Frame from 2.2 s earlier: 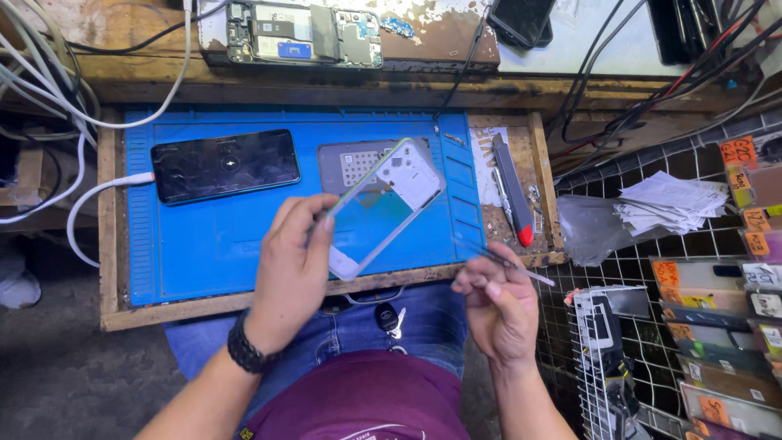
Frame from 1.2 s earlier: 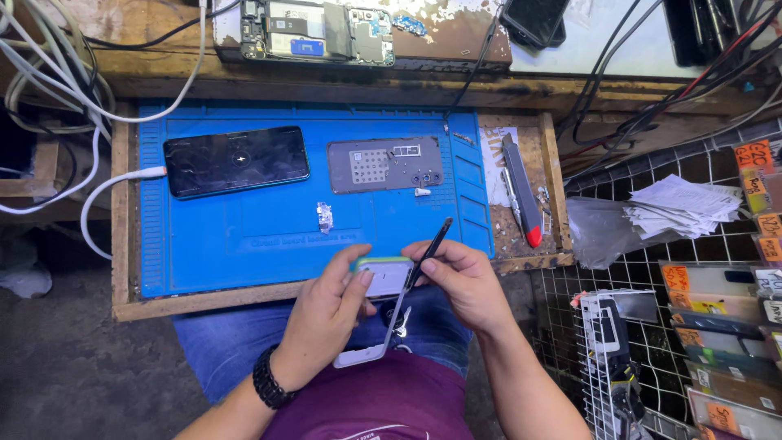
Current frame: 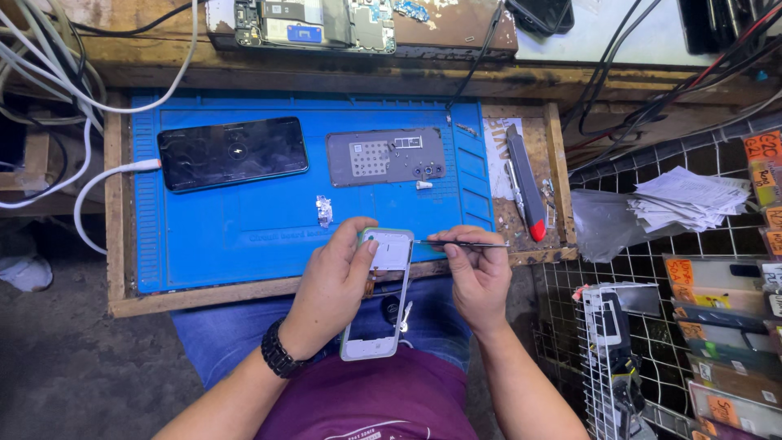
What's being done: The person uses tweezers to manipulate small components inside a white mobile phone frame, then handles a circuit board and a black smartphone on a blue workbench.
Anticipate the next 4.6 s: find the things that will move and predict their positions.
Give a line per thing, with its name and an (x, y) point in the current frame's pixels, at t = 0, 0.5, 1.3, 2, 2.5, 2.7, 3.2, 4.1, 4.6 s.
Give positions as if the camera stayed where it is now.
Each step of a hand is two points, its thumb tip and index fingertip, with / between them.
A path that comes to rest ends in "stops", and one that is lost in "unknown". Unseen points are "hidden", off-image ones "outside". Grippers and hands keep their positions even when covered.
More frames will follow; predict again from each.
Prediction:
black tweezers: (462, 243) (460, 247) (465, 248) (465, 250) (462, 253) (462, 244) (455, 240) (446, 237) (439, 251)
left hand: (372, 242)/(379, 229) (371, 243)/(374, 228) (370, 246)/(377, 230) (368, 244)/(374, 230) (367, 244)/(373, 232) (367, 247)/(374, 232) (368, 250)/(374, 233) (355, 247)/(364, 228) (352, 246)/(358, 226)
right hand: (449, 248)/(460, 238) (445, 251)/(456, 243) (454, 252)/(465, 243) (455, 256)/(467, 246) (448, 259)/(460, 249) (454, 244)/(457, 237) (450, 237)/(449, 229) (442, 247)/(441, 226) (432, 252)/(426, 239)

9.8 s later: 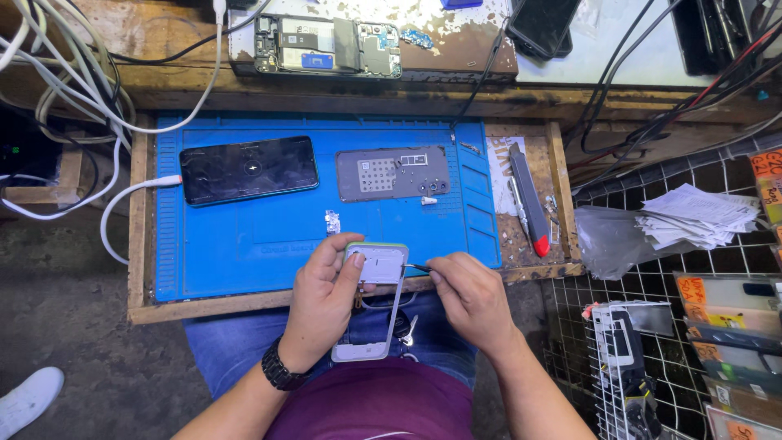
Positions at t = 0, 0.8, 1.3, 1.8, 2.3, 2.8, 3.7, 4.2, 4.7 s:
white phone frame: (370, 301) (367, 299) (384, 273) (399, 268) stops
black tweezers: (445, 276) (447, 265) (467, 247) (464, 244) (459, 265) (424, 293) (460, 291) (460, 242) (460, 240)
left hand: (360, 256)/(367, 239) (356, 254)/(363, 237) (377, 221)/(373, 208) (389, 219)/(375, 209) (417, 271)/(416, 250) (384, 291)/(382, 286) (280, 273)/(274, 268) (349, 345)/(333, 349) (384, 273)/(373, 229)
right hand: (433, 272)/(431, 263) (438, 266)/(436, 252) (459, 245)/(460, 231) (458, 241)/(458, 227) (450, 268)/(452, 251) (419, 297)/(418, 279) (456, 292)/(458, 279) (456, 250)/(451, 232) (458, 252)/(445, 231)

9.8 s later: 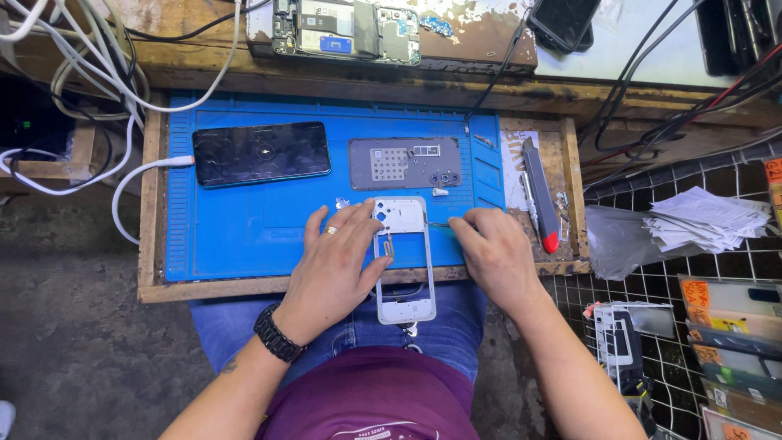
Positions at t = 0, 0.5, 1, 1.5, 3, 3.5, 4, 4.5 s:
black tweezers: (467, 229) (466, 230) (456, 221) (451, 222) (453, 201) (458, 203) (459, 212) (452, 227)
left hand: (386, 263)/(377, 226) (386, 262)/(377, 225) (374, 258)/(365, 221) (375, 262)/(363, 226) (376, 264)/(364, 233) stops
right hand: (466, 236)/(454, 219) (463, 237)/(453, 221) (456, 231)/(443, 213) (452, 231)/(442, 216) (445, 190)/(442, 181) (443, 194)/(442, 186) (456, 216)/(452, 207) (445, 229)/(445, 216)

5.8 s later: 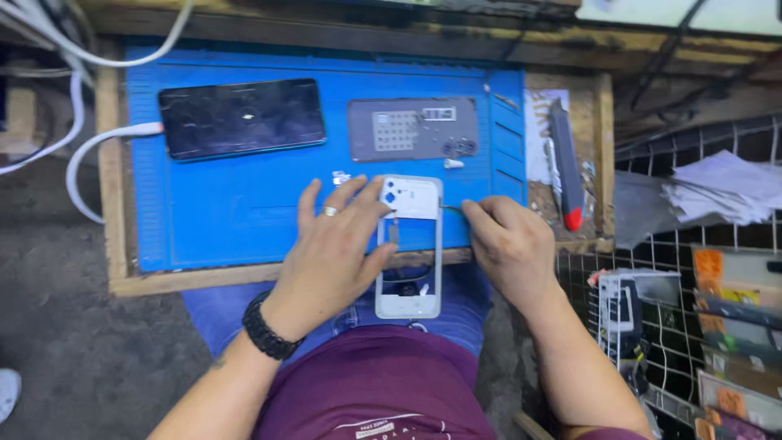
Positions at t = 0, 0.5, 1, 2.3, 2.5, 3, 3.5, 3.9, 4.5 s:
black tweezers: (478, 214) (509, 246) (510, 244) (509, 247) (510, 245) (508, 246) (510, 249) (510, 243) (491, 244)
left hand: (389, 253)/(386, 212) (419, 267)/(421, 227) (417, 267)/(420, 230) (416, 270)/(418, 230) (417, 268)/(419, 231) (415, 269)/(418, 231) (416, 268)/(419, 231) (414, 268)/(418, 230) (403, 268)/(403, 231)
right hand: (478, 227)/(468, 205) (504, 253)/(499, 235) (502, 251)/(496, 235) (503, 261)/(495, 237) (504, 257)/(496, 235) (503, 256)/(498, 231) (499, 255)/(498, 235) (502, 252)/(500, 230) (483, 254)/(481, 233)

